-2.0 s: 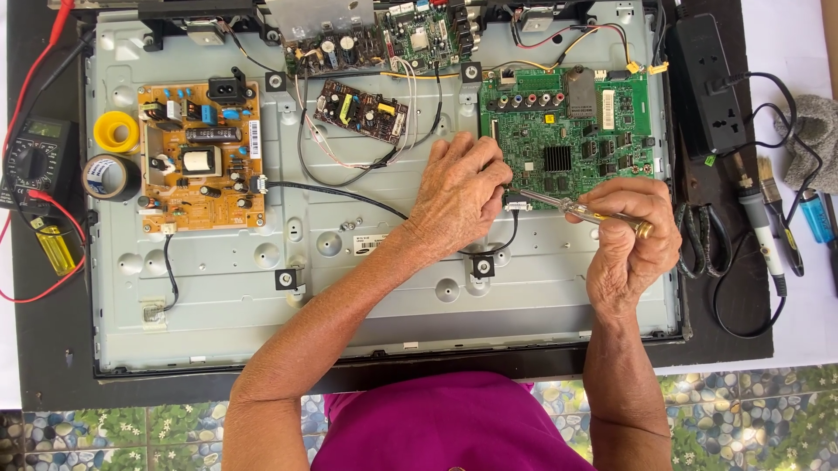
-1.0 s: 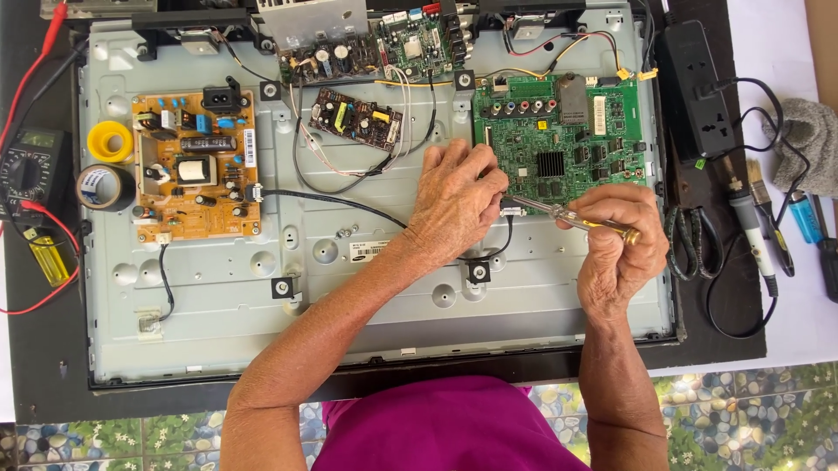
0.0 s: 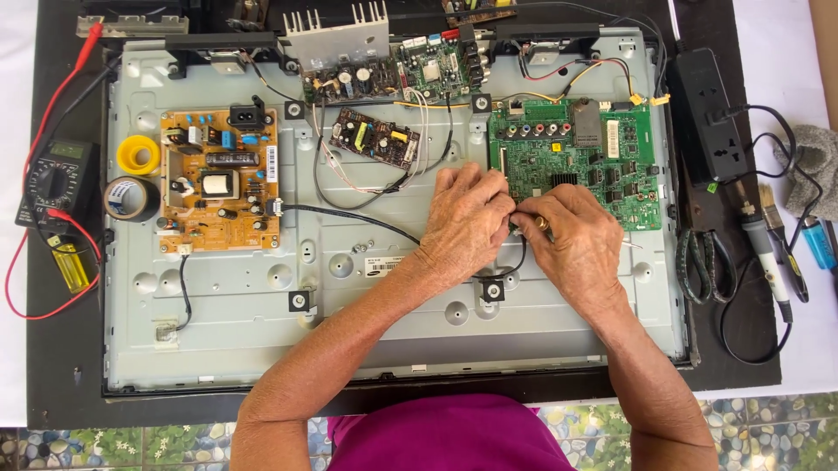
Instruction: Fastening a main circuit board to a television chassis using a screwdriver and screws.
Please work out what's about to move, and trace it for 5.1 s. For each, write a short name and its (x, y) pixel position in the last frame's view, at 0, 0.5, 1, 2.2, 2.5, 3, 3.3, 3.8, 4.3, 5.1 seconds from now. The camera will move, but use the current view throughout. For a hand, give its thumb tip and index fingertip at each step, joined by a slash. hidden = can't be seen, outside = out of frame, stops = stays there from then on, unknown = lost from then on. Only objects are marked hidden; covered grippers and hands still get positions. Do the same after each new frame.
clear tester screwdriver with brass cap: (543, 225) (540, 215) (533, 208) (581, 209) (570, 202) (538, 200) (531, 209) (527, 192) (513, 189) (516, 183)
left hand: (513, 216)/(499, 220) (507, 218)/(492, 224) (498, 220)/(491, 224) (514, 208)/(525, 192) (506, 228)/(518, 211) (470, 232)/(488, 220) (476, 233)/(493, 223) (476, 241)/(491, 227) stops
right hand: (519, 213)/(523, 209) (514, 214)/(522, 211) (515, 211)/(521, 208) (529, 196)/(538, 189) (531, 202)/(534, 203) (505, 213)/(506, 212) (512, 214)/(509, 213) (511, 210)/(513, 209) (510, 203)/(526, 207) (510, 201)/(525, 202)

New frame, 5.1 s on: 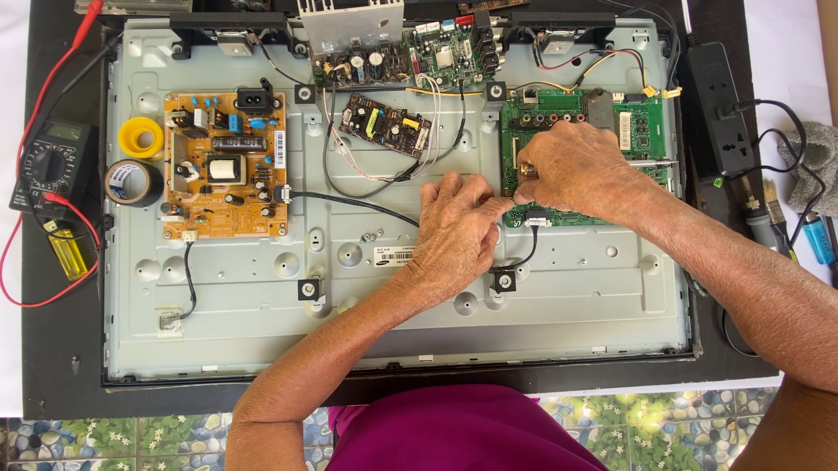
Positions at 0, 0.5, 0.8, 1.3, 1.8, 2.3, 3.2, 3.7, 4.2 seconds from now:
clear tester screwdriver with brass cap: (528, 170) (535, 170) (535, 170) (532, 170) (536, 168) (568, 177) (587, 194) (590, 199) (597, 197)
left hand: (489, 228)/(508, 214) (490, 228)/(508, 213) (490, 228)/(507, 215) (491, 229)/(506, 215) (491, 228)/(506, 214) (498, 217)/(510, 195) (503, 203)/(511, 198) (512, 205)/(511, 199) (514, 200)/(511, 198)
right hand: (521, 188)/(536, 189) (519, 192)/(531, 190) (519, 195)/(531, 190) (520, 193)/(536, 194) (519, 193)/(536, 193) (546, 193)/(547, 189) (581, 204)/(573, 187) (581, 205)/(575, 191) (585, 205)/(581, 185)

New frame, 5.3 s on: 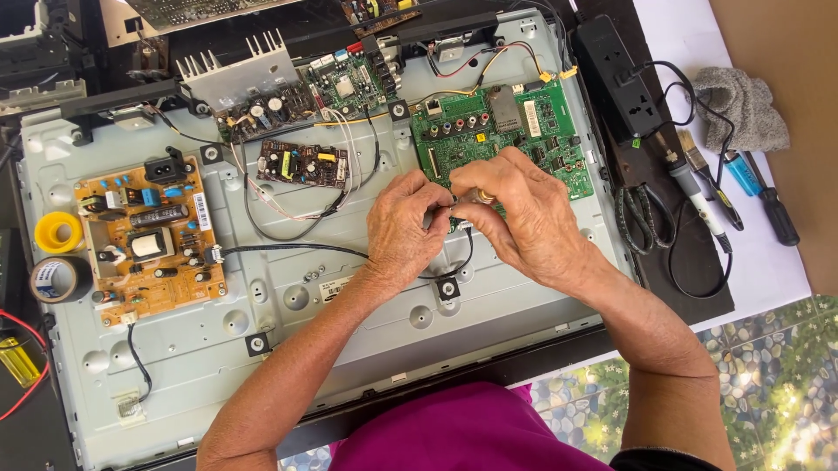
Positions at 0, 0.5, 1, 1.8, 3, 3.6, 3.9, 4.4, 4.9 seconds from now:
clear tester screwdriver with brass cap: (471, 199) (463, 203) (459, 200) (461, 200) (458, 195) (453, 200) (461, 195) (463, 191) (480, 186)
right hand: (457, 205)/(452, 177) (458, 207)/(445, 183) (456, 202)/(441, 178) (460, 198)/(452, 177) (453, 197)/(452, 173) (460, 198)/(451, 179) (447, 201)/(460, 170) (460, 196)/(443, 165) (463, 184)/(481, 158)

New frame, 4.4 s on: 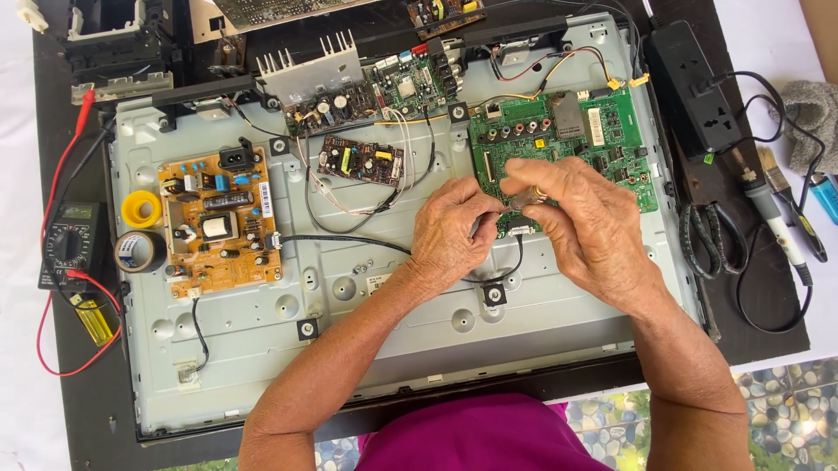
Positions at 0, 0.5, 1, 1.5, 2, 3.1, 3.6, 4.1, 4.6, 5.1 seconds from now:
clear tester screwdriver with brass cap: (525, 199) (542, 195) (547, 195) (531, 196) (524, 199) (534, 200) (529, 204) (530, 203) (535, 199) (542, 197)
right hand: (521, 203)/(507, 171) (523, 191)/(546, 166) (525, 196)/(546, 164) (520, 194)/(526, 165) (528, 192)/(521, 175) (513, 204)/(541, 179) (520, 199)/(535, 186) (513, 203)/(532, 184) (513, 197)/(540, 172) (520, 198)/(539, 174)

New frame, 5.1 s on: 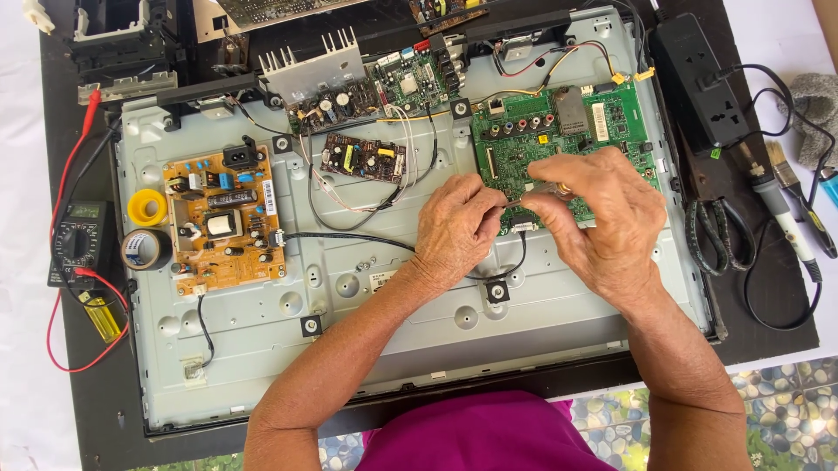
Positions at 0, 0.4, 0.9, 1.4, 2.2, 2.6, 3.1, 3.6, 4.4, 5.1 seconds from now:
clear tester screwdriver with brass cap: (545, 192) (540, 192) (542, 190) (549, 194) (525, 211) (527, 206) (522, 190) (525, 191) (521, 204) (518, 199)
left hand: (487, 204)/(497, 204) (491, 204)/(499, 204) (485, 205)/(497, 205) (498, 207)/(502, 204) (503, 206)/(506, 201) (500, 206)/(497, 204) (496, 199)/(498, 205) (507, 204)/(503, 203) stops
right hand: (522, 194)/(541, 168) (513, 194)/(546, 169) (526, 185)/(542, 161) (517, 195)/(552, 173) (511, 220)/(510, 186) (527, 216)/(505, 174) (516, 199)/(502, 159) (513, 195)/(512, 163) (519, 203)/(497, 184) (526, 196)/(514, 183)

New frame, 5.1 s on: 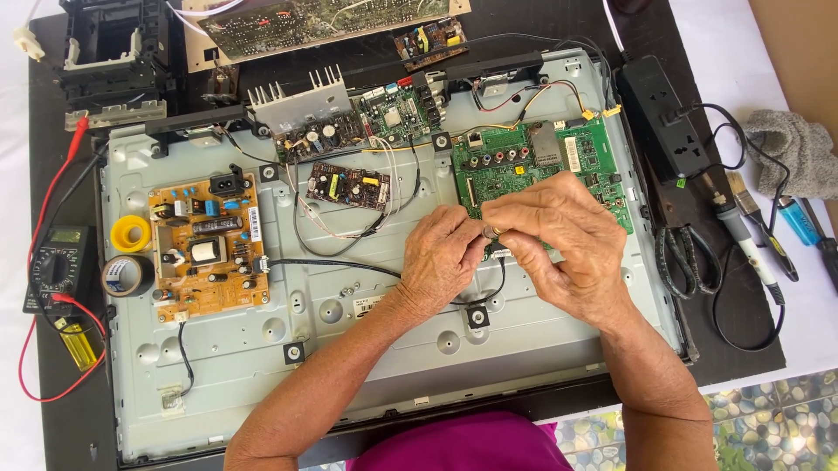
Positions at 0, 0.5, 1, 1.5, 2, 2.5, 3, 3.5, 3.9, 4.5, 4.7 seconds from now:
left hand: (487, 232)/(478, 235) (487, 230)/(473, 239) (472, 229)/(498, 213) (478, 228)/(480, 236) (487, 233)/(476, 239) (483, 231)/(480, 234) (485, 236)/(476, 235) (489, 235)/(476, 241) stops
right hand: (498, 229)/(486, 217) (487, 234)/(473, 210) (495, 235)/(471, 217) (480, 251)/(472, 222) (472, 259)/(480, 223) (475, 250)/(490, 215) (479, 246)/(484, 219) (482, 241)/(481, 216) (481, 249)/(471, 227) (481, 240)/(483, 219) (483, 244)/(481, 224)

